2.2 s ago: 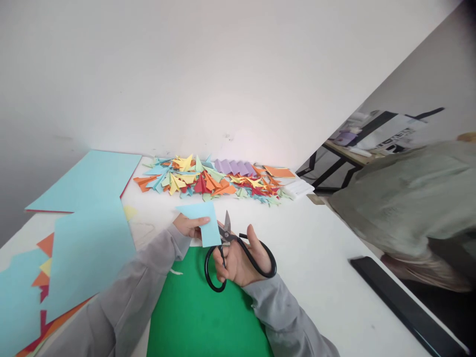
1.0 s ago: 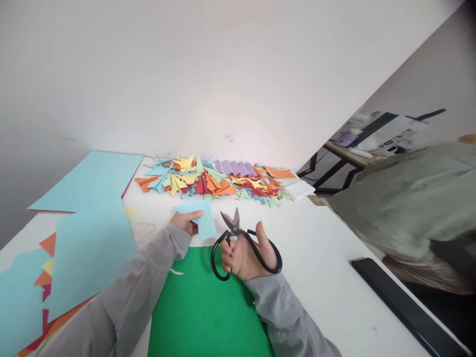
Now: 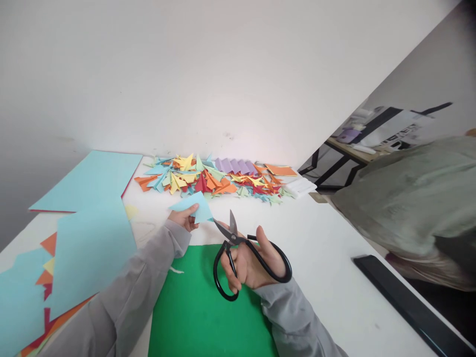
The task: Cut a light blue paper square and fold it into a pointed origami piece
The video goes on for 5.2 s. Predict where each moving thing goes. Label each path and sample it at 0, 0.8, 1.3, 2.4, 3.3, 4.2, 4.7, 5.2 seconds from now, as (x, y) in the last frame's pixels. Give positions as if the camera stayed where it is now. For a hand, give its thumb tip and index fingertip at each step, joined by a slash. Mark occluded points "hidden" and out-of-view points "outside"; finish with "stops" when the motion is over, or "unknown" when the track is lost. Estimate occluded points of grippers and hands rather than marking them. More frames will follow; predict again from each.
black-handled scissors: (241, 250) (238, 247) (237, 246) (236, 242) (243, 236) (283, 239) (290, 248) (290, 248)
light blue paper square: (193, 203) (207, 217) (208, 216) (210, 217) (209, 216) (213, 216) (214, 217) (219, 216)
light blue paper strip: (203, 215) (212, 239) (214, 243) (217, 242) (211, 240) (214, 249) (213, 254) (207, 247)
left hand: (202, 204)/(196, 202) (212, 221)/(214, 223) (215, 218)/(219, 222) (216, 219)/(219, 220) (214, 220)/(214, 216) (216, 225)/(212, 220) (218, 230)/(217, 217) (215, 227)/(208, 215)
right hand: (254, 223)/(216, 223) (248, 223)/(215, 228) (247, 223)/(216, 223) (251, 221)/(217, 221) (265, 218)/(231, 213) (276, 241)/(286, 230) (226, 233)/(224, 227) (230, 226)/(227, 229)

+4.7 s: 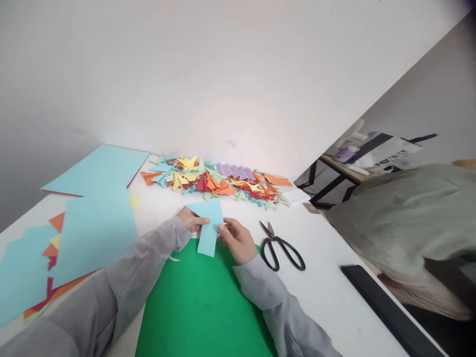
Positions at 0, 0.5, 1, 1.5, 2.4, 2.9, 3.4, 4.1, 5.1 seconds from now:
light blue paper square: (210, 211) (215, 210) (216, 208) (212, 208) (213, 216) (211, 218) (215, 222) (213, 226) (217, 220)
light blue paper strip: (207, 239) (202, 234) (162, 233) (121, 233) stops
left hand: (214, 222)/(213, 211) (211, 220)/(206, 209) (128, 208)/(130, 194) (217, 217)/(210, 205) (207, 203)/(205, 204) (203, 201)/(207, 206) (201, 210)/(210, 208) (212, 222)/(207, 202) (211, 229)/(214, 213)
right hand: (220, 225)/(219, 222) (225, 220)/(222, 224) (222, 221)/(223, 230) (216, 227)/(217, 233) (222, 227)/(219, 228) (216, 230)/(215, 236) (224, 223)/(224, 239) (223, 223)/(221, 231) (216, 231)/(213, 222)

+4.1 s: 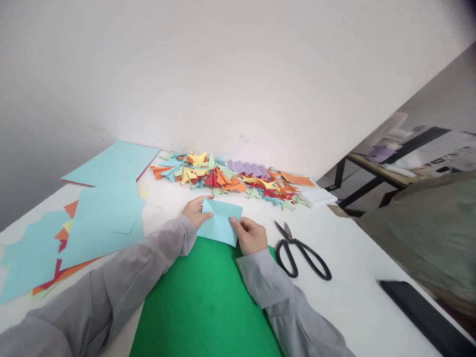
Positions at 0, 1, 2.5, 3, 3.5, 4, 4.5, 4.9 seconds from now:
light blue paper square: (220, 221) (225, 215) (226, 212) (228, 210) (226, 210) (225, 214) stops
left hand: (219, 215)/(215, 196) (218, 223)/(223, 208) (225, 221)/(224, 214) (225, 221)/(223, 218) (222, 215)/(213, 213) (221, 210)/(215, 207) (222, 210)/(215, 211) (222, 210)/(215, 211)
right hand: (231, 218)/(230, 227) (223, 226)/(221, 217) (225, 227)/(224, 213) (229, 220)/(228, 216) (227, 217)/(232, 215) (226, 218)/(230, 215) (229, 215)/(230, 217) (230, 213)/(230, 217)

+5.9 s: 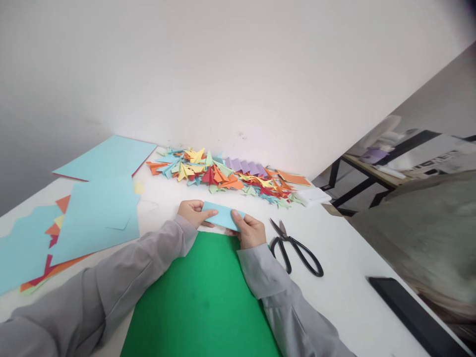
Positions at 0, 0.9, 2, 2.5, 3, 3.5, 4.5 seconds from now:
left hand: (222, 212)/(213, 211) (221, 211)/(213, 210) (221, 206)/(213, 210) (227, 222)/(221, 222) (229, 223)/(221, 223) (228, 224)/(220, 225) (225, 215)/(218, 223)

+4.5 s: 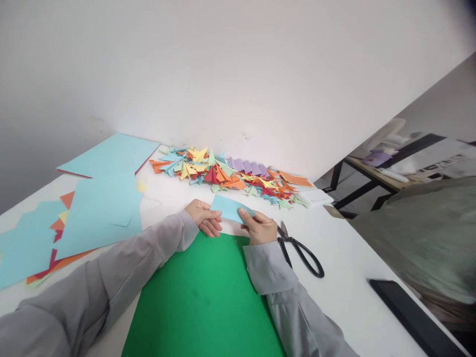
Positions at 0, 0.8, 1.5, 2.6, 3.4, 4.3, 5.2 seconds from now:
light blue paper square: (231, 209) (225, 215) (224, 213) (222, 212) (220, 208) (224, 213) (225, 213)
left hand: (227, 213)/(220, 222) (227, 216)/(224, 218) (226, 215)/(222, 217) (223, 211)/(221, 215) (218, 207)/(219, 211) (228, 226)/(223, 220) (228, 225)/(220, 220)
right hand: (239, 209)/(242, 218) (231, 212)/(233, 218) (223, 217)/(226, 224) (223, 215)/(232, 228) (234, 210)/(238, 223) (222, 219)/(226, 227) (220, 222)/(225, 230)

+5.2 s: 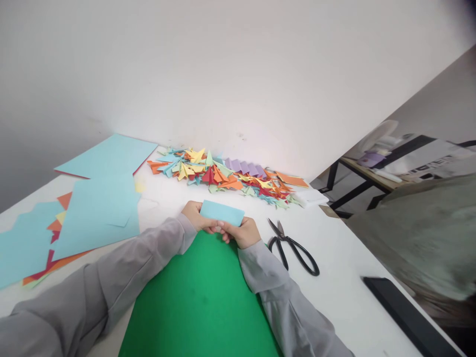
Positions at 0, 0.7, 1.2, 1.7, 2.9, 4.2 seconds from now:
light blue paper square: (222, 213) (225, 212) (226, 210) (229, 203) (220, 224) (218, 224)
left hand: (225, 226)/(217, 220) (223, 224)/(215, 216) (220, 221)/(206, 212) (212, 204)/(207, 202) (217, 220)/(220, 222) (212, 216)/(217, 218)
right hand: (217, 223)/(222, 230) (217, 221)/(223, 229) (222, 216)/(233, 229) (241, 205)/(243, 217) (222, 222)/(218, 220) (224, 221)/(220, 218)

